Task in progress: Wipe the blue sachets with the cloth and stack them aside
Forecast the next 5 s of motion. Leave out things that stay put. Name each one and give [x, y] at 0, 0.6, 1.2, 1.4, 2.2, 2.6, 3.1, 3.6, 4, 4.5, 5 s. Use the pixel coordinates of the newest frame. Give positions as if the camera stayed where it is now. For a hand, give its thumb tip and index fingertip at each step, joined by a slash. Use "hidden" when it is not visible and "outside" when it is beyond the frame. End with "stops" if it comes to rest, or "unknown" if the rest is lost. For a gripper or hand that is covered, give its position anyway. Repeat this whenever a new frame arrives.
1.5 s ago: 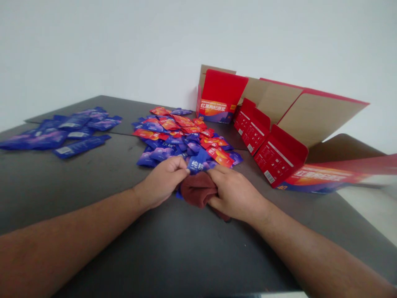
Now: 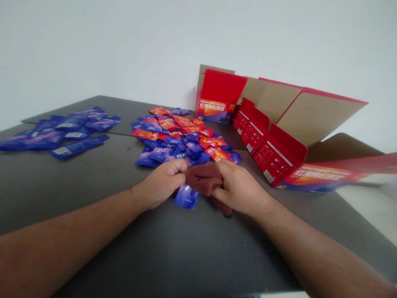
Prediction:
reddish-brown cloth: [205, 179] [205, 180] [209, 173] [208, 173] [208, 174] [204, 179] [209, 171] [204, 180] [207, 175] [205, 177] [208, 173]

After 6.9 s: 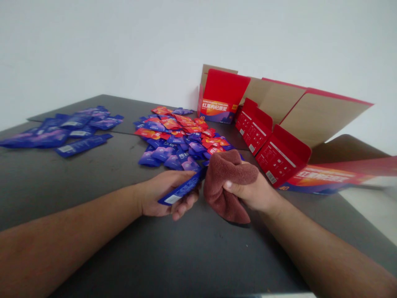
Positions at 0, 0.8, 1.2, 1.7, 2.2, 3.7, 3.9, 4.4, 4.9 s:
reddish-brown cloth: [225, 182] [217, 169] [211, 173] [205, 184] [204, 184] [200, 192] [213, 171] [200, 192] [212, 173]
blue sachet: [182, 189] [197, 188] [196, 191] [193, 198] [191, 197] [197, 173] [195, 186] [197, 173] [194, 187]
left hand: [199, 172]/[198, 193] [195, 174]/[191, 180] [199, 174]/[192, 181] [198, 175]/[189, 179] [194, 169]/[188, 175] stops
right hand: [223, 184]/[213, 174] [216, 173]/[214, 159] [219, 182]/[219, 177] [218, 189]/[216, 184] [213, 190]/[213, 185] [215, 192]/[213, 187] [219, 179]/[217, 173] [215, 192]/[214, 188] [220, 180]/[218, 175]

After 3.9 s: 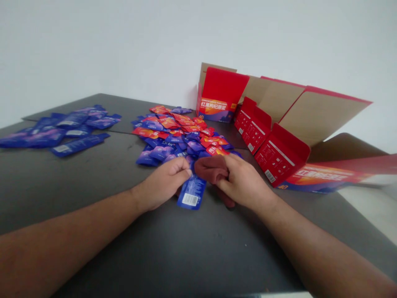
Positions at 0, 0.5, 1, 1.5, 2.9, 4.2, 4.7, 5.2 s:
reddish-brown cloth: [212, 171] [199, 191] [210, 172] [199, 195] [199, 193] [207, 178] [201, 189] [210, 174]
blue sachet: [194, 185] [195, 172] [193, 186] [196, 174] [196, 173] [190, 191] [186, 199] [191, 189]
right hand: [217, 178]/[216, 173] [214, 191]/[212, 187] [218, 180]/[217, 175] [214, 193]/[211, 188] [215, 193]/[212, 188] [216, 185]/[216, 180] [215, 191]/[213, 185] [218, 182]/[216, 176]

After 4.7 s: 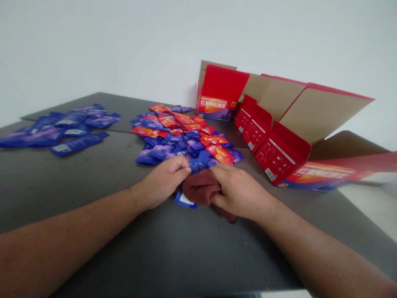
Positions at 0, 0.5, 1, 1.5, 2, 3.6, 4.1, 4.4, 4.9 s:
reddish-brown cloth: [201, 188] [210, 172] [200, 193] [209, 172] [200, 191] [217, 168] [216, 171] stops
blue sachet: [185, 198] [191, 188] [196, 172] [191, 188] [196, 173] [19, 140] [60, 113] [82, 106] [84, 109]
left hand: [192, 170]/[186, 175] [192, 169]/[186, 175] [192, 170]/[186, 175] [192, 169]/[186, 174] [192, 170]/[186, 176] [5, 136]/[8, 140] [57, 105]/[50, 111] [80, 101]/[74, 105] [102, 106]/[102, 104]
right hand: [215, 189]/[213, 184] [218, 181]/[216, 175] [214, 192]/[213, 187] [217, 181]/[217, 176] [214, 192]/[213, 187] [214, 170]/[210, 156] [213, 172]/[209, 160] [211, 175]/[206, 167] [213, 174]/[207, 163]

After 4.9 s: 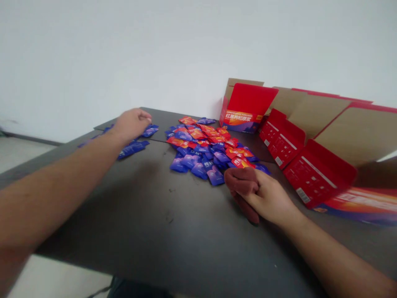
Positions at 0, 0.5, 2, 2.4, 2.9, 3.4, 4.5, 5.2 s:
reddish-brown cloth: [242, 185] [244, 183] hidden [243, 184] [242, 182] [233, 190] [230, 196] [230, 196]
blue sachet: [180, 165] [180, 165] [170, 170] [221, 187] [223, 194] [219, 198] [216, 205] [215, 205]
left hand: [151, 122]/[150, 120] [175, 151]/[173, 154] [167, 161]/[170, 157] [223, 173]/[219, 178] [223, 182]/[216, 184] stops

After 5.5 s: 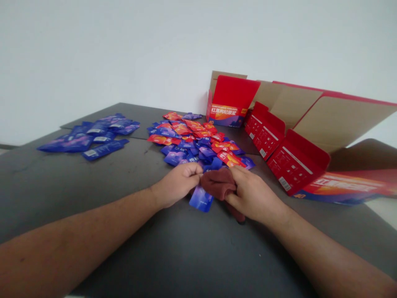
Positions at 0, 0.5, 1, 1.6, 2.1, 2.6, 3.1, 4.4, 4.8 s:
reddish-brown cloth: [218, 183] [216, 188] [222, 179] [219, 182] [219, 183] [216, 189] [221, 180] [217, 185] [223, 176]

